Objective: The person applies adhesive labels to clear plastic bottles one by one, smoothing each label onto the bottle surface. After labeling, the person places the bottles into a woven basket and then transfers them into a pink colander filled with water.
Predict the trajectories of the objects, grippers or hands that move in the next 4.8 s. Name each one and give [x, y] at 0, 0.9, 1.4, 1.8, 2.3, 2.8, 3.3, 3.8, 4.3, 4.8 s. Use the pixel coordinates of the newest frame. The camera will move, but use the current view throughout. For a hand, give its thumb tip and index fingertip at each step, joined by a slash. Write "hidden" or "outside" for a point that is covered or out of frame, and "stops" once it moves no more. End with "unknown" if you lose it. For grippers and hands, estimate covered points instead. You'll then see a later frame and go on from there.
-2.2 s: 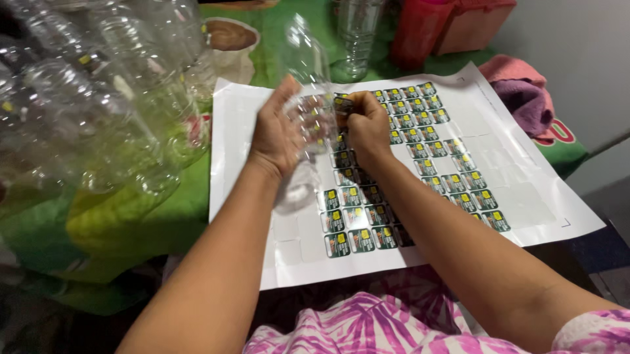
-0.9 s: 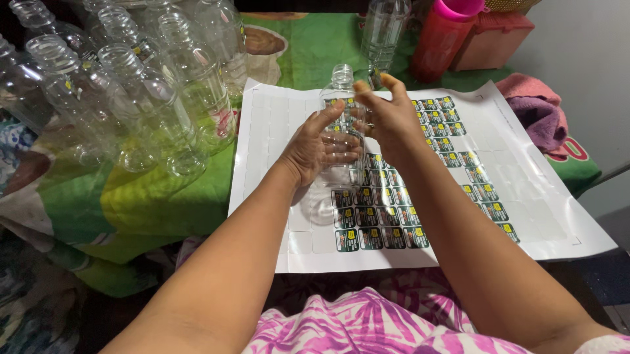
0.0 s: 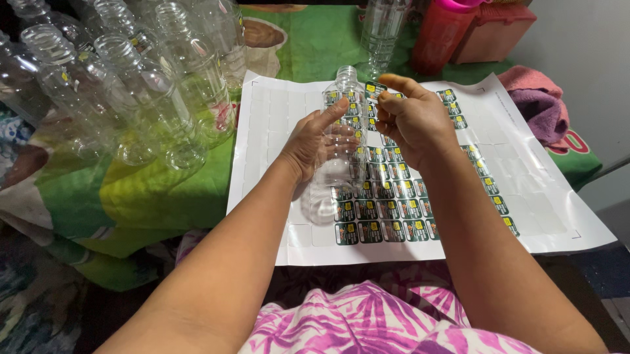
small dark green and yellow label: [375, 90] [370, 93] [354, 100] [347, 107] stops
left hand: [342, 102]/[346, 114] [343, 103]/[345, 111] [335, 98]/[338, 102] [329, 99]/[336, 102] [327, 97]/[339, 95] [322, 91]/[339, 98] [322, 89]/[341, 99] [324, 91]/[342, 98] stops
right hand: [382, 93]/[379, 80] [381, 96]/[378, 85] [362, 104]/[372, 93] [360, 109]/[371, 97] [357, 107]/[369, 97] [355, 107]/[369, 96] stops

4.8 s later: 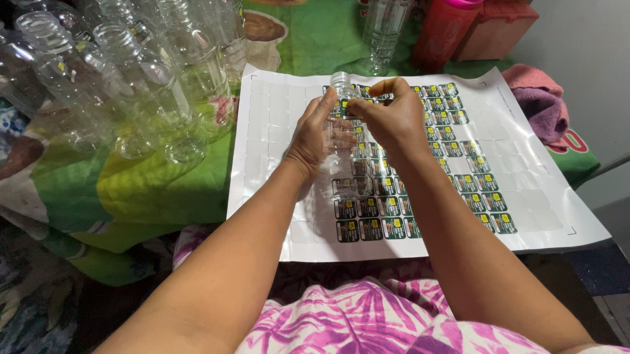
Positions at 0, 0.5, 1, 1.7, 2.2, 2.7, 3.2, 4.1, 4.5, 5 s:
clear plastic bottle: [344, 139] [345, 139] [345, 137] [338, 100] [320, 47] [283, 30] [264, 32] [265, 26] stops
clear plastic bottle: [384, 27] [384, 27] [384, 27] [384, 27] [384, 27] [384, 27] [384, 27] [384, 27] [369, 27] [305, 105]
small dark green and yellow label: [348, 107] [348, 108] [348, 106] [346, 84] [324, 41] [288, 33] [272, 26] [274, 15] stops
left hand: [329, 89]/[341, 97] [329, 88]/[343, 95] [331, 88]/[344, 96] [310, 55]/[322, 54] [314, 121]/[299, 105] [318, 122]/[294, 103] [315, 122]/[293, 109] [317, 124]/[298, 110] [325, 108]/[299, 98] [304, 84]/[286, 89]
right hand: [352, 102]/[370, 93] [355, 93]/[374, 87] [353, 114]/[372, 91] [326, 145]/[356, 99] [311, 95]/[340, 54] [274, 75]/[292, 34] [261, 68]/[277, 28] [368, 57]/[411, 39] [354, 56]/[382, 40] [319, 110]/[326, 115]

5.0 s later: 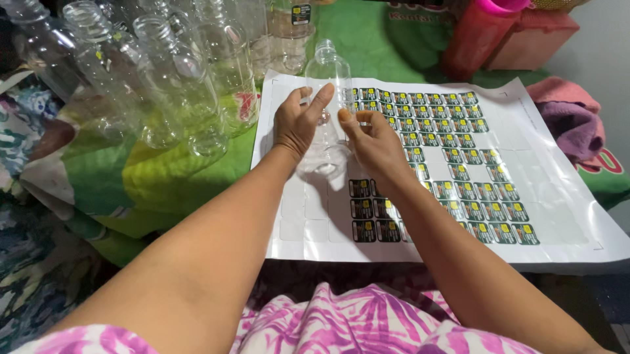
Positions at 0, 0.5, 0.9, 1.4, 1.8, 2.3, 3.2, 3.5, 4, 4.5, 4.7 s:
clear plastic bottle: [327, 108] [332, 118] [340, 125] [340, 125] [373, 114] [426, 110] stops
left hand: [328, 87]/[309, 90] [337, 93]/[313, 90] [338, 101]/[317, 94] [340, 102]/[319, 96] [398, 104]/[364, 84] [439, 94]/[414, 100] stops
right hand: [342, 115]/[348, 119] [440, 124]/[475, 113] [444, 123]/[467, 118] [440, 125]/[457, 133] [446, 128]/[469, 122] [453, 125]/[467, 121] [453, 131]/[451, 118] [451, 132]/[450, 123] [452, 131]/[454, 122] [454, 129]/[458, 118] [455, 130]/[463, 121]

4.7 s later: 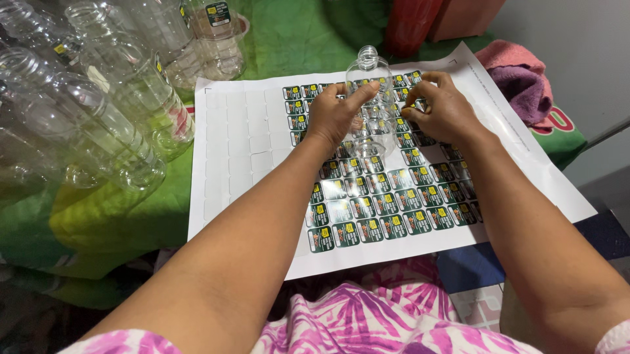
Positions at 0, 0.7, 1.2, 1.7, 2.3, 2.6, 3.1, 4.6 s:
clear plastic bottle: [370, 103] [369, 104] [367, 105] [322, 120] [314, 127] [312, 128] [314, 128] [317, 137]
small dark green and yellow label: [408, 107] [418, 110] [441, 86] [402, 92] [365, 113] [361, 116] [373, 114] [366, 95]
left hand: [377, 85]/[358, 95] [376, 86]/[364, 96] [373, 85]/[359, 99] [315, 103]/[316, 105] [310, 116]/[313, 120] [309, 116]/[313, 119] [300, 113]/[310, 111] [306, 115]/[322, 113]
right hand: [403, 115]/[410, 105] [416, 112]/[414, 103] [442, 91]/[451, 82] [404, 101]/[398, 69] [371, 119]/[373, 106] [368, 124]/[372, 108] [382, 118]/[387, 112] [383, 98]/[370, 110]

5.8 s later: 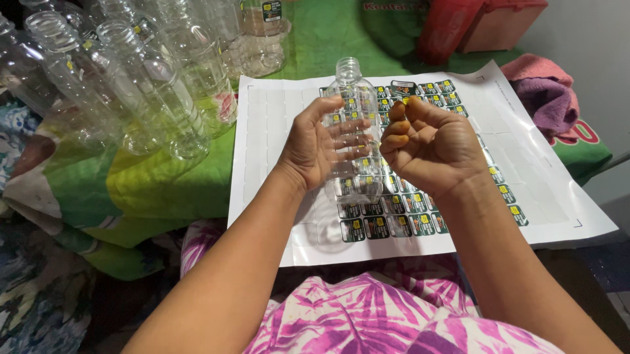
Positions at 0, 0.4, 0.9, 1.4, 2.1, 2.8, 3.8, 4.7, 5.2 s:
clear plastic bottle: [351, 131] [350, 132] [348, 132] [347, 130] [354, 131] [357, 132] [358, 133] [361, 140] [360, 151]
small dark green and yellow label: [403, 92] [400, 92] [400, 89] [404, 88] [387, 100] [371, 109] [375, 108] [395, 119] [395, 128]
left hand: [334, 97]/[350, 101] [337, 95]/[351, 98] [326, 87]/[349, 101] [324, 88]/[346, 99] [349, 100]/[348, 95] [347, 88]/[355, 95] [349, 92]/[354, 93] [343, 96]/[381, 107] [354, 104]/[386, 117]
right hand: [415, 96]/[406, 104] [414, 93]/[405, 104] [409, 99]/[403, 106] [413, 93]/[400, 105] [398, 111]/[399, 110] [385, 115]/[394, 110] [394, 114]/[401, 101] [398, 121]/[399, 104] [397, 129]/[393, 108]

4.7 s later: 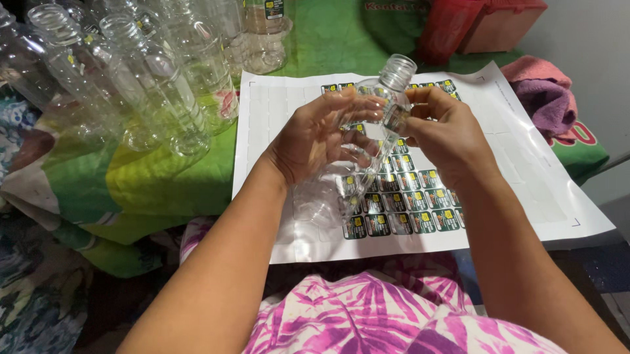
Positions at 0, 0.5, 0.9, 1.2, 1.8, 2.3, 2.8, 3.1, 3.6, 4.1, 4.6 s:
clear plastic bottle: [362, 138] [361, 149] [360, 150] [359, 121] [364, 137] [361, 149] [363, 142] [359, 135] [360, 132] [346, 123] [340, 130]
small dark green and yellow label: [396, 118] [396, 126] [393, 124] [383, 103] [396, 117] [400, 121] [402, 116] [398, 103] [396, 96] [428, 76] [390, 90]
left hand: [345, 93]/[382, 106] [355, 102]/[387, 115] [352, 99]/[382, 108] [333, 82]/[373, 92] [344, 91]/[378, 103] [353, 95]/[384, 107] [353, 87]/[385, 98] [341, 81]/[380, 92] [335, 76]/[384, 88] [322, 73]/[344, 88] [337, 93]/[336, 84]
right hand: [398, 119]/[400, 102] [398, 127]/[394, 107] [399, 125]/[400, 106] [395, 112]/[391, 112] [396, 101]/[395, 108] [400, 103]/[399, 111] [389, 108]/[388, 112] [398, 97]/[401, 104] [402, 91]/[401, 96] [442, 82]/[440, 81] [407, 87]/[397, 94]

